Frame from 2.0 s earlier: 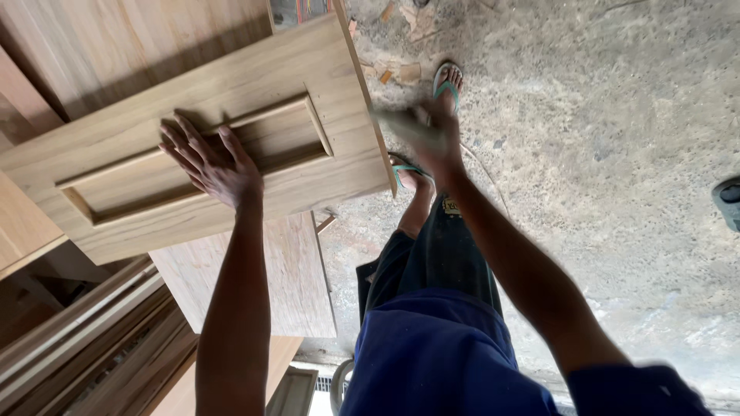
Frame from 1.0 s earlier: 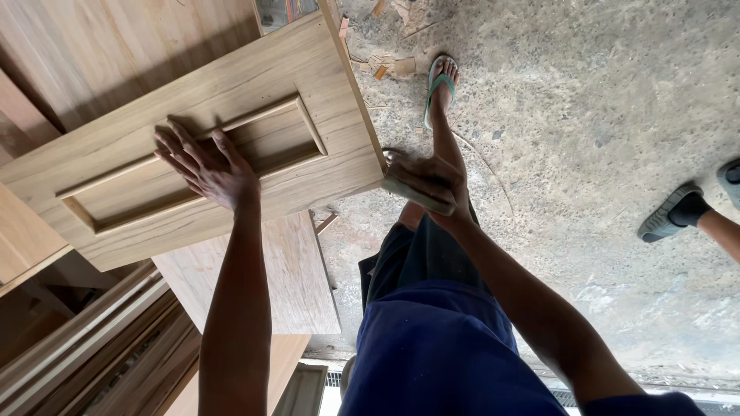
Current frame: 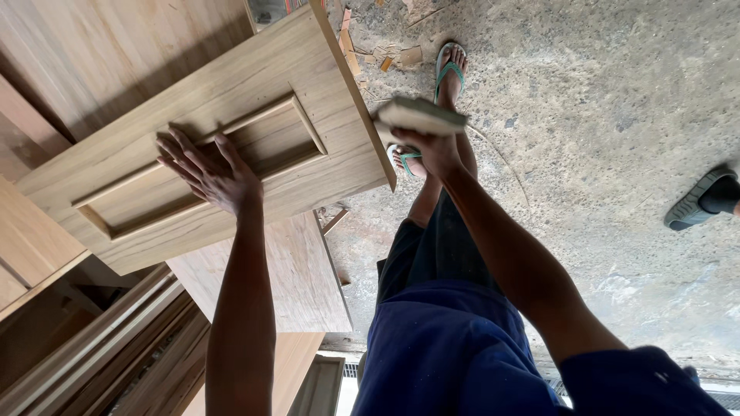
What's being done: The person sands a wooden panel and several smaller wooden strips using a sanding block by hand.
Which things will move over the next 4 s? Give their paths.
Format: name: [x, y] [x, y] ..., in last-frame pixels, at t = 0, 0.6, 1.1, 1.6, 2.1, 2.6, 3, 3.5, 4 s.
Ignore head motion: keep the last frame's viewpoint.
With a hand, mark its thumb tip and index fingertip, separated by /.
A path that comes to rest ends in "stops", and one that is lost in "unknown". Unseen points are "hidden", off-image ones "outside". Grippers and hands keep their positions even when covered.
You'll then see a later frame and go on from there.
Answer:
wooden sanding block: [421, 117] [398, 62] outside [413, 92] [434, 145] [436, 205] [402, 44] outside outside
right hand: [390, 134]/[417, 96] [372, 64]/[372, 42] [352, 32]/outside [391, 111]/[401, 94] [405, 153]/[414, 129] [430, 204]/[439, 178] [367, 68]/[384, 38] [352, 30]/outside [356, 31]/outside

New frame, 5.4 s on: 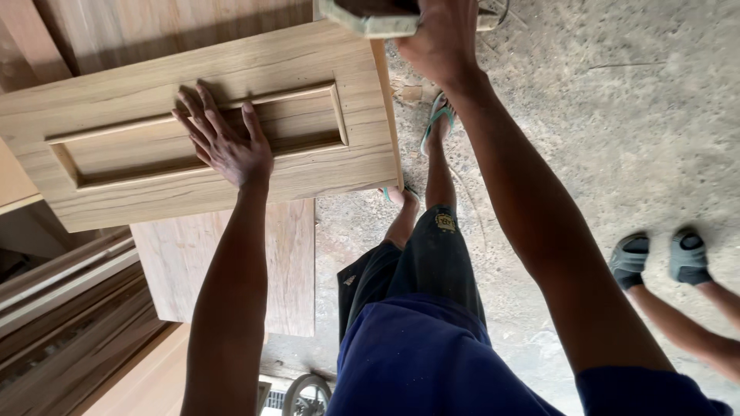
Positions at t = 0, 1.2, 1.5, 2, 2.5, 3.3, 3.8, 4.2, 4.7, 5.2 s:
wooden sanding block: [399, 16] [407, 33] [425, 190] [424, 186] [414, 94] [440, 242] [394, 134] [389, 106] [403, 162] [401, 178]
left hand: [247, 103]/[197, 87] [247, 101]/[194, 87] [246, 103]/[194, 89] [247, 102]/[194, 88] [249, 104]/[197, 90] [252, 117]/[195, 104] [260, 118]/[198, 101] [255, 113]/[196, 94] [249, 109]/[190, 85] [245, 112]/[191, 90]
right hand: [397, 18]/[400, 5] [404, 41]/[396, 19] [409, 199]/[404, 177] [422, 191]/[410, 170] [413, 102]/[397, 88] [429, 264]/[439, 248] [356, 130]/[421, 78] [366, 88]/[408, 34] [379, 141]/[421, 95] [379, 165]/[412, 121]

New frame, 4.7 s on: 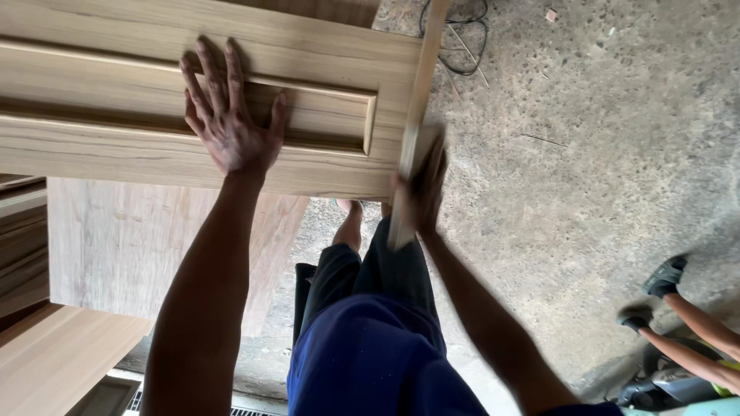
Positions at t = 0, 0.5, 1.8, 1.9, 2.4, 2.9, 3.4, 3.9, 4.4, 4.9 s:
wooden sanding block: [414, 185] [414, 201] [437, 67] [436, 86] [442, 89] [433, 124] [430, 169] [425, 209] [429, 194] [423, 178]
left hand: [285, 92]/[226, 44] [280, 94]/[226, 50] [170, 126]/[107, 131] [172, 130]/[108, 134] [174, 130]/[108, 134] [171, 127]/[105, 131] [166, 126]/[110, 129] [167, 124]/[108, 128] [181, 123]/[113, 132] [185, 124]/[117, 133]
right hand: [397, 159]/[446, 130] [398, 184]/[435, 151] [418, 53]/[457, 25] [415, 96]/[458, 63] [430, 103]/[454, 80] [417, 123]/[450, 91] [408, 155]/[452, 120] [403, 196]/[438, 158] [411, 179]/[450, 148] [409, 164]/[449, 135]

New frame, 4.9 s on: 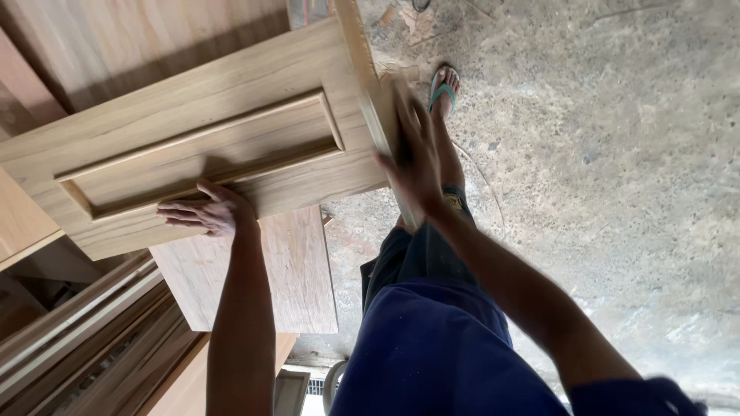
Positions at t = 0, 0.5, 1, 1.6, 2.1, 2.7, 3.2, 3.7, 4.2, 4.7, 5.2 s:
wooden sanding block: [393, 148] [385, 111] [366, 62] [387, 113] [376, 76] [378, 104] [377, 119] [558, 228] [551, 169] [466, 70] [422, 34]
thin wood veneer strip: [363, 67] [363, 67] [363, 67] [363, 67] [363, 67] [363, 67] [363, 67] [363, 67] [357, 73] [390, 94] [404, 112]
left hand: [196, 181]/[160, 206] [197, 179]/[161, 202] [196, 182]/[162, 207] [194, 183]/[160, 207] [199, 186]/[165, 207] [197, 181]/[162, 202] [197, 179]/[159, 204] [236, 175]/[190, 196] [392, 126]/[363, 124] [434, 144]/[414, 121] [420, 180]/[425, 186]
right hand: [371, 140]/[402, 89] [369, 113]/[396, 62] [360, 79]/[390, 49] [374, 112]/[400, 62] [362, 86]/[386, 55] [359, 105]/[392, 53] [361, 122]/[392, 68] [599, 209]/[539, 188] [590, 142]/[523, 154] [479, 113]/[426, 16] [458, 62]/[388, 22]

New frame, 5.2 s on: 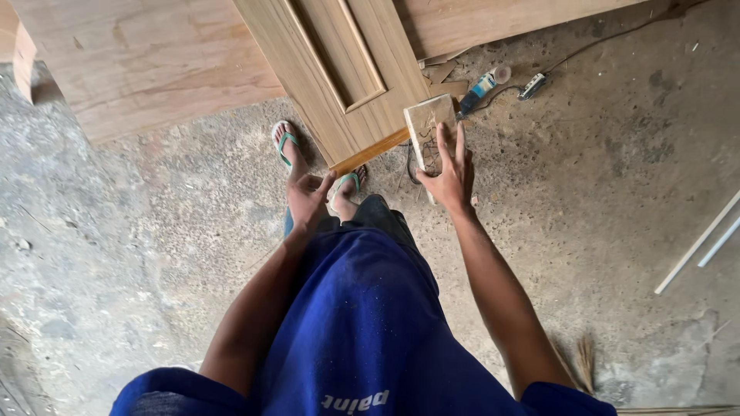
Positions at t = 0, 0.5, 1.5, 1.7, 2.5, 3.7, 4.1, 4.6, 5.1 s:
wooden sanding block: [436, 146] [385, 157] [428, 130] [363, 168] [379, 158] [368, 158] [391, 159] [361, 166] [437, 128]
thin wood veneer strip: [382, 147] [412, 129] [383, 142] [398, 135] [405, 130] [405, 131] [368, 153] [397, 138] [386, 144]
right hand: [422, 171]/[441, 124] [388, 182]/[388, 145] [404, 160]/[417, 118] [376, 182]/[371, 151] [394, 177]/[390, 144] [369, 186]/[368, 152] [365, 182]/[373, 148] [365, 189]/[358, 159] [405, 156]/[427, 115]

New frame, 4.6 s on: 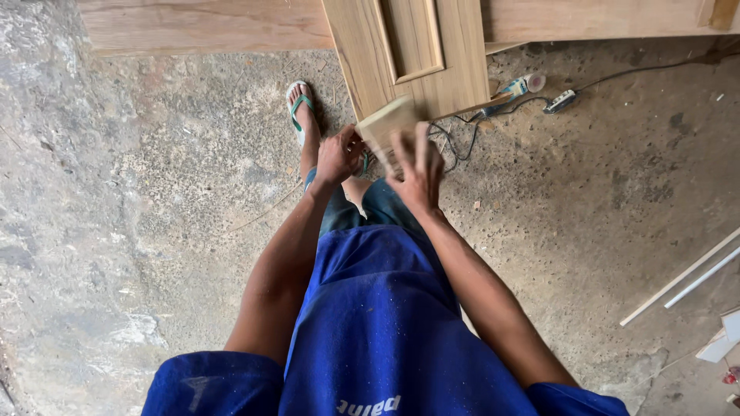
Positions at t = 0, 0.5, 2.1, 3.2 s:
wooden sanding block: [395, 141] [487, 117] [535, 139] [432, 250]
thin wood veneer strip: [432, 120] [425, 122] [462, 127] hidden
left hand: [362, 145]/[359, 139] [373, 144]/[363, 146] [413, 185]/[404, 179] outside
right hand: [393, 166]/[397, 132] [443, 140]/[483, 100] [501, 137]/[552, 128] [424, 243]/[437, 249]

